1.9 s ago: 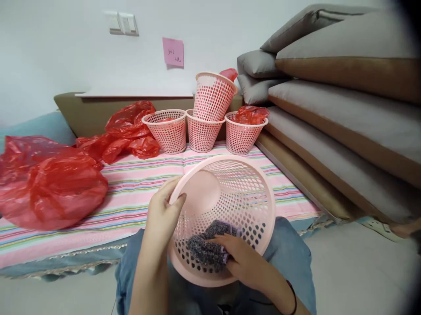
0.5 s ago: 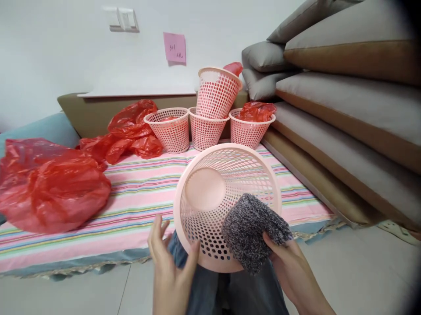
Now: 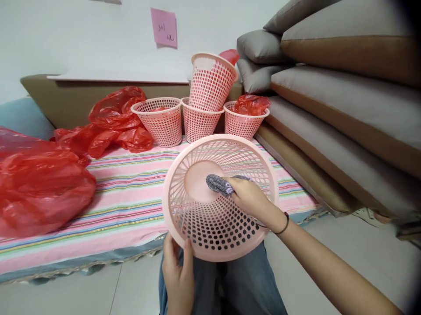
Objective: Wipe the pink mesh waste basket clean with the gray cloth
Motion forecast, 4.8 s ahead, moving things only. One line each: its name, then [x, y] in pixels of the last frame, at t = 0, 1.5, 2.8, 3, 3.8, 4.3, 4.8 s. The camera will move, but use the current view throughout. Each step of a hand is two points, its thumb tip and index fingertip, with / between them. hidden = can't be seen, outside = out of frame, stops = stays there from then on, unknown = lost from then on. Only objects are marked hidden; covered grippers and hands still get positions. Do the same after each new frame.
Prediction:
pink mesh waste basket: [220, 197] [233, 190] [229, 193] [230, 195] [231, 204] [228, 202] hidden
gray cloth with purple trim: [220, 185] [212, 188] [234, 225] [241, 236] [221, 195] [217, 185] [213, 174]
left hand: [189, 237]/[180, 224] [198, 215]/[188, 207] [191, 219]/[183, 210] [189, 218]/[181, 207] [191, 229]/[188, 219] [189, 225]/[184, 215] unknown
right hand: [235, 192]/[219, 182] [209, 196]/[207, 186] unknown

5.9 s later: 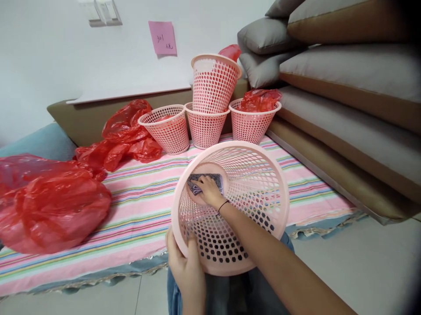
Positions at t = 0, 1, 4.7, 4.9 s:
pink mesh waste basket: [230, 207] [222, 207] [233, 198] [232, 197]
gray cloth with purple trim: [203, 183] [209, 172] [203, 180] [206, 167]
left hand: [192, 230]/[181, 220] [226, 155]/[228, 154] [240, 149]/[245, 148] [239, 149]/[243, 147]
right hand: [200, 192]/[191, 182] [209, 174]/[209, 167] [199, 169]/[200, 167] [209, 170]/[205, 164]

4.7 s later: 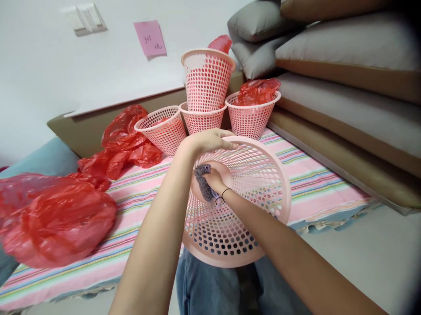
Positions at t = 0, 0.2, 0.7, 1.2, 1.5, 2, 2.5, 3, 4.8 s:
gray cloth with purple trim: [204, 181] [206, 168] [212, 174] [208, 175] [207, 174] [204, 176] [204, 178] [209, 177] [201, 193]
left hand: [238, 149]/[243, 147] [236, 149]/[241, 146] [233, 148]/[238, 145] [230, 150]/[236, 147] [229, 150]/[234, 146] [229, 148]/[234, 145] [224, 146]/[228, 142] [224, 148]/[229, 143] [226, 149]/[230, 145]
right hand: [199, 171]/[200, 168] [209, 171]/[205, 165] [209, 180]/[203, 169] [207, 181]/[198, 178] [204, 179]/[197, 173] [199, 182]/[192, 181] [202, 183]/[194, 183] [208, 182]/[200, 176] [202, 194]/[201, 186]

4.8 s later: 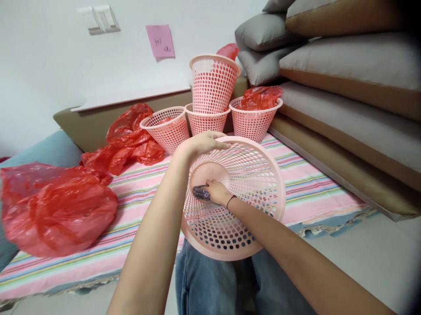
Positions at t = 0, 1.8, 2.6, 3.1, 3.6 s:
gray cloth with purple trim: [202, 192] [208, 178] [209, 179] hidden hidden
right hand: [203, 193]/[203, 185] [203, 189]/[201, 181] [206, 184]/[207, 177] unknown

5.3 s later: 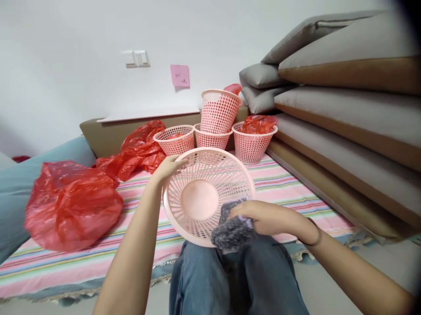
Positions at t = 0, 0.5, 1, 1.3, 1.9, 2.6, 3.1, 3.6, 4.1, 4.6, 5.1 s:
pink mesh waste basket: [208, 196] [191, 186] [191, 182] [191, 182] [191, 182] [191, 182] [191, 182] [191, 182] [189, 184] [191, 183] [194, 186]
gray cloth with purple trim: [233, 229] [267, 229] [264, 242] [250, 251] [229, 251] [230, 254] [242, 267] [230, 225] [220, 191] [220, 193] [219, 196]
left hand: [192, 162]/[192, 160] [163, 175]/[164, 172] [157, 221]/[146, 208] [236, 256]/[235, 240] [206, 234]/[195, 230] [218, 244]/[209, 230] [228, 250]/[221, 238] [179, 215]/[178, 204] [198, 213]/[195, 214] [200, 211]/[194, 212] [165, 176]/[160, 166]
right hand: [245, 230]/[228, 234] [281, 214]/[272, 212] [257, 245]/[259, 230] [244, 264]/[241, 248] [246, 268]/[244, 228] [238, 256]/[240, 242] [253, 277]/[245, 246] unknown

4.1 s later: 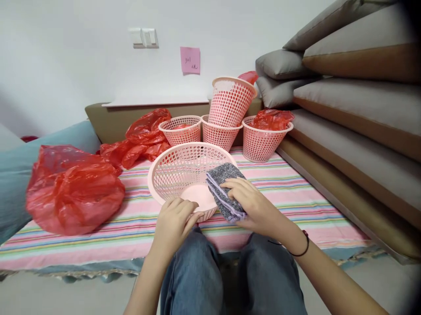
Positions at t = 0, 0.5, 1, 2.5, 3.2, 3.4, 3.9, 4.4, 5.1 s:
pink mesh waste basket: [193, 179] [195, 178] [198, 181] [200, 173] [198, 173] [198, 173] [197, 176] [198, 177] [201, 176]
gray cloth with purple trim: [227, 190] [227, 193] [225, 195] [201, 197] [202, 194] [204, 192] [208, 191] [216, 191] [223, 194]
left hand: [201, 212]/[198, 212] [203, 210]/[197, 211] [168, 168]/[162, 157] [169, 181]/[157, 166] unknown
right hand: [230, 214]/[225, 204] [217, 197]/[217, 188] [221, 190]/[222, 192] [176, 216]/[183, 189] [194, 205]/[188, 189] [193, 202]/[188, 190] [216, 204]/[200, 187] [218, 198]/[206, 187] [232, 205]/[218, 192]

